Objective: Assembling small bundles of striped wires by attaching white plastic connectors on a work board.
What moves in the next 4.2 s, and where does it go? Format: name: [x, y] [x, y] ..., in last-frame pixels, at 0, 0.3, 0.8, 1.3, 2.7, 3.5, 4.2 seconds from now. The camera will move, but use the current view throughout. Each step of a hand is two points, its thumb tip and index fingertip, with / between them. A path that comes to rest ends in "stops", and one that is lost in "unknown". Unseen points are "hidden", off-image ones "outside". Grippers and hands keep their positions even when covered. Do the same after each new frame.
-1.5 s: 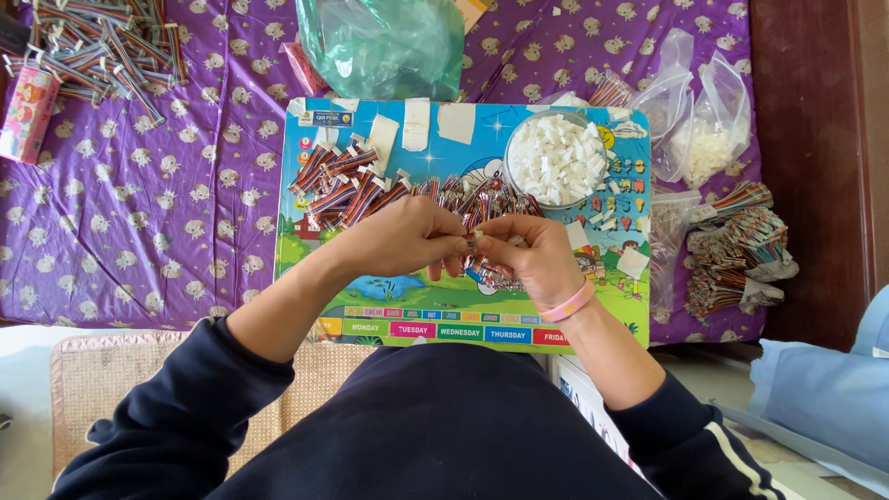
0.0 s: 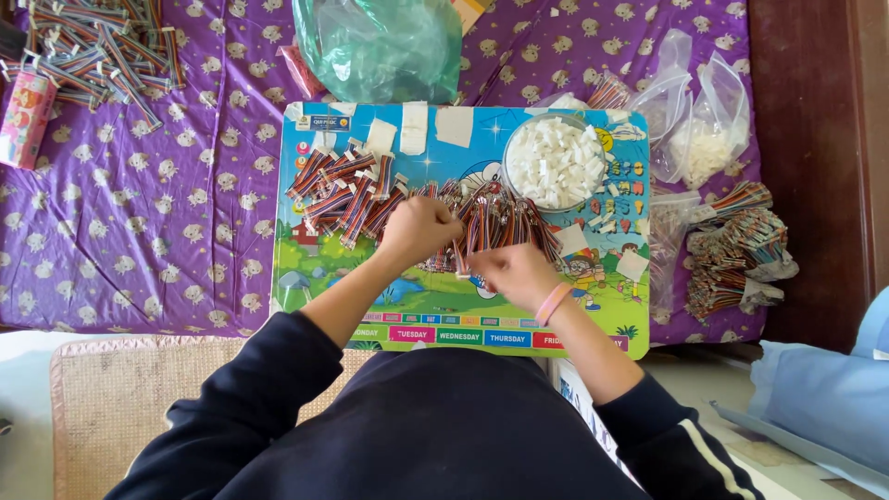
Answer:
striped wire bundle: [460, 247] [466, 227] [456, 223] [460, 262] [431, 261] [437, 260] [455, 247]
left hand: [458, 230]/[448, 236] [466, 204]/[450, 213] [460, 192]/[478, 195] [482, 238]/[488, 249] [468, 258]/[468, 267] [469, 258]/[470, 263] [463, 246]/[467, 266]
right hand: [471, 257]/[471, 270] [473, 247]/[472, 261] [463, 259]/[459, 266] [464, 212]/[455, 208] [494, 248]/[482, 234] [481, 252]/[476, 240] [474, 248]/[473, 237]

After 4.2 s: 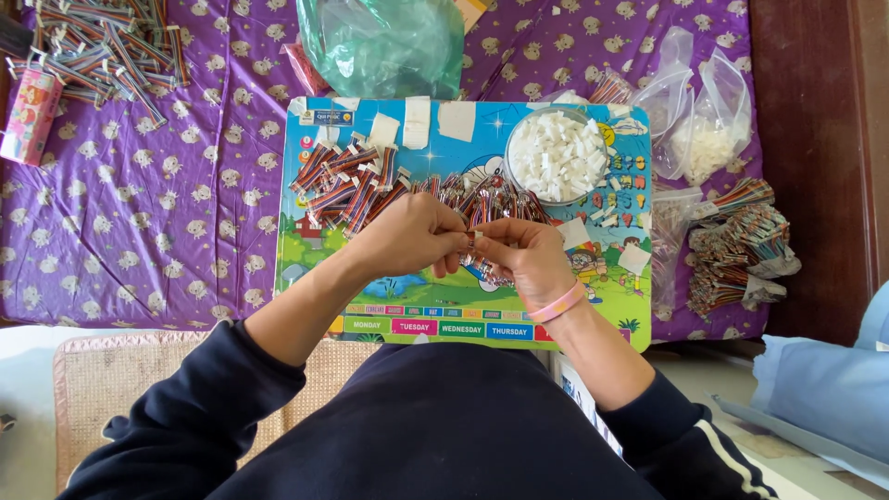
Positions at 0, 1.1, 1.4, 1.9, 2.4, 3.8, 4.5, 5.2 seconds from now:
striped wire bundle: hidden [470, 224] [464, 217] [466, 252] [457, 247] [442, 261] [432, 261] [429, 257]
left hand: [464, 242]/[468, 261] [462, 230]/[455, 232] [477, 220]/[483, 231] [491, 236]/[499, 247] [486, 224]/[492, 236] [474, 243]/[482, 250] [469, 259]/[472, 266] [467, 256]/[470, 259]
right hand: [475, 244]/[474, 234] [470, 247]/[462, 242] [464, 252]/[461, 257] [483, 204]/[478, 216] [495, 208]/[488, 206] [488, 239]/[477, 217] [491, 240]/[478, 235] [489, 245]/[481, 235]

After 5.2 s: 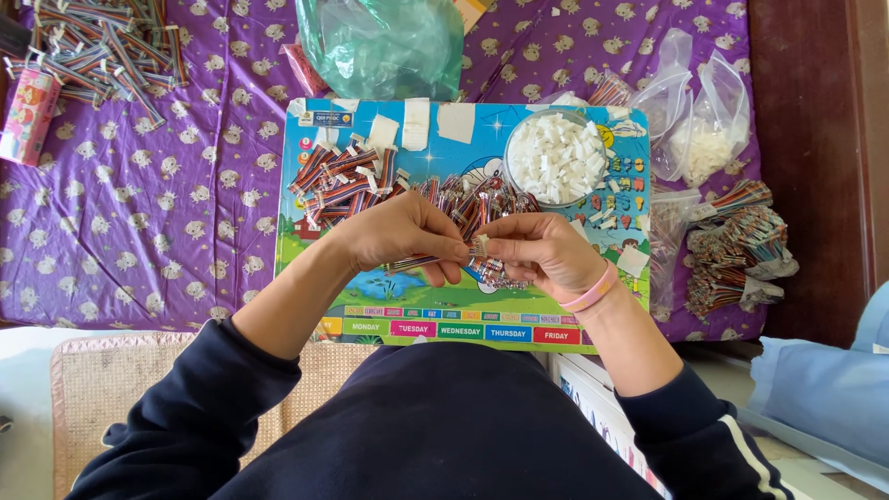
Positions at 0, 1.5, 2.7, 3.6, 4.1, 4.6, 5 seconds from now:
striped wire bundle: [428, 258] [450, 247] [467, 232] [388, 208] stops
striped wire bundle: hidden hidden hidden hidden [465, 221] [468, 259] [448, 249]
white plastic connector: [481, 244] [476, 241] [479, 227] hidden hidden hidden hidden
left hand: [466, 258]/[469, 261] [457, 241]/[467, 254] [466, 232]/[459, 232] [492, 254]/[478, 257] [473, 210]/[482, 218] [499, 241]/[505, 249] [478, 225]/[481, 233]
right hand: [489, 247]/[480, 237] [475, 243]/[477, 235] [478, 230]/[477, 224] [485, 245]/[476, 250] [462, 257]/[467, 266] [478, 211]/[475, 215] [499, 239]/[488, 204]

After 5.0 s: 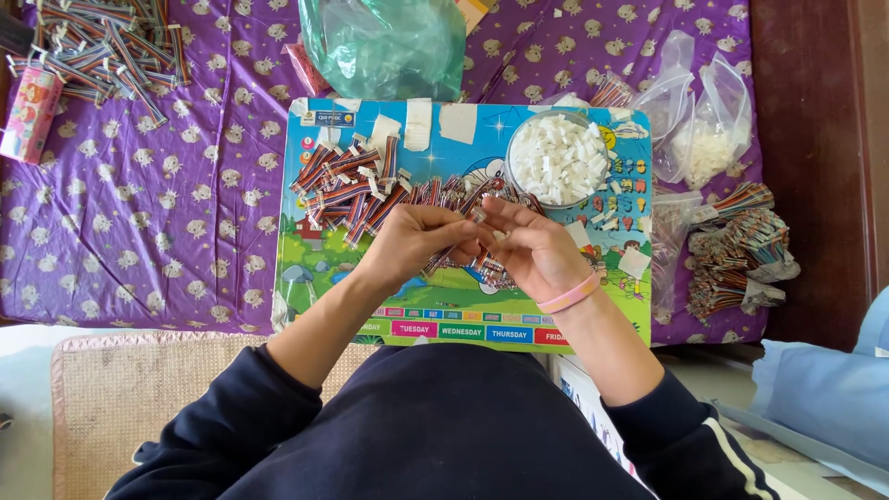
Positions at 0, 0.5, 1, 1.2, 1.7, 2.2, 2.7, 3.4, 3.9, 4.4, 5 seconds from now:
striped wire bundle: [447, 250] [446, 275] [439, 264] [439, 264] [437, 265] [435, 266] [435, 265] [445, 261] [456, 253] stops
white plastic connector: [497, 236] [486, 244] [490, 248] [489, 248] [490, 251] [489, 253] [486, 251] [484, 250] [486, 244] [484, 242] [473, 245]
left hand: [477, 226]/[481, 234] [483, 261]/[492, 266] [474, 259]/[476, 266] [476, 262]/[478, 269] [472, 265]/[475, 273] [471, 265]/[473, 272] [470, 265]/[477, 269] [470, 263]/[475, 269] [480, 247]/[481, 264] [476, 242]/[478, 260] [459, 247]/[459, 263]
right hand: [499, 240]/[488, 205] [493, 241]/[484, 217] [500, 250]/[488, 239] [500, 250]/[490, 238] [501, 253]/[491, 240] [500, 255]/[489, 243] [494, 256]/[485, 244] [486, 255]/[485, 244] [487, 249]/[487, 240] [487, 248]/[486, 237] [470, 251]/[470, 239]

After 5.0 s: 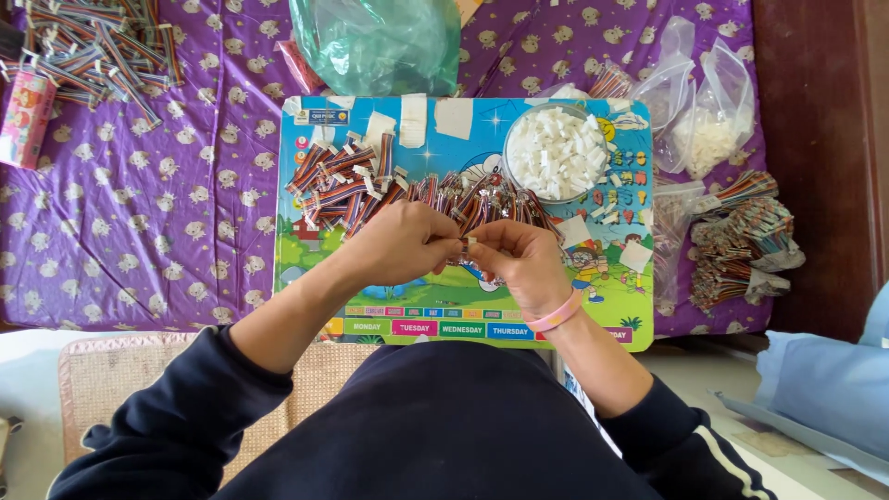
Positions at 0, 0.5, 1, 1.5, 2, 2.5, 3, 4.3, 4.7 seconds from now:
striped wire bundle: [451, 247] [375, 192] stops
striped wire bundle: hidden hidden [478, 228] [468, 232] [469, 264] [445, 261] [448, 273] [434, 259] [448, 252]
left hand: [455, 246]/[455, 262] [458, 231]/[445, 229] [472, 241]/[468, 236] [482, 219]/[489, 233] [500, 243]/[489, 265] [475, 240]/[486, 242] [487, 263]/[494, 269] [473, 255]/[475, 261] [478, 255]/[477, 271]
right hand: [466, 250]/[467, 238] [533, 186]/[528, 184] [470, 253]/[466, 256] [466, 264]/[480, 279] [482, 211]/[481, 225] [493, 237]/[476, 206] [488, 249]/[473, 239] [494, 252]/[488, 240] [489, 246]/[487, 235]

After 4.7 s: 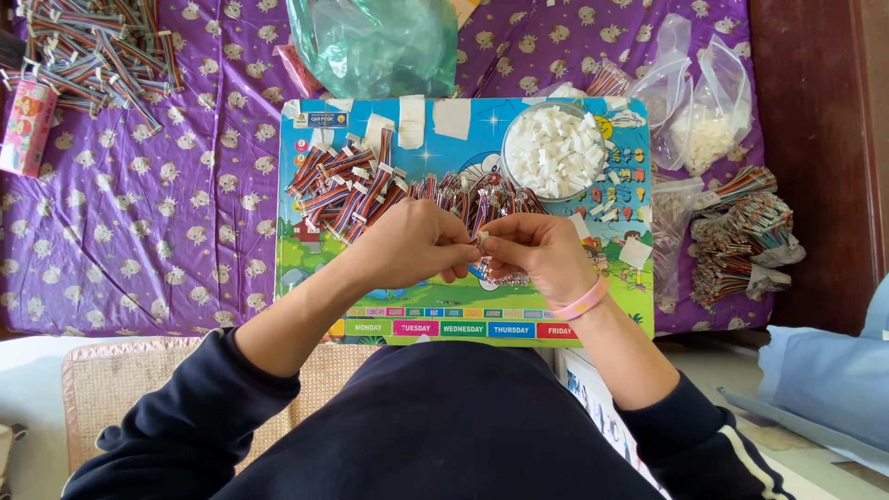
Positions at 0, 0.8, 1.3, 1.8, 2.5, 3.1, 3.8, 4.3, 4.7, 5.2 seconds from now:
striped wire bundle: [444, 253] [455, 252] [457, 250] [457, 236] [453, 239] [461, 242] stops
left hand: [474, 254]/[473, 270] [465, 238]/[464, 258] [464, 233]/[460, 251] [469, 225]/[467, 227] [459, 231]/[448, 241] [465, 237]/[452, 243] stops

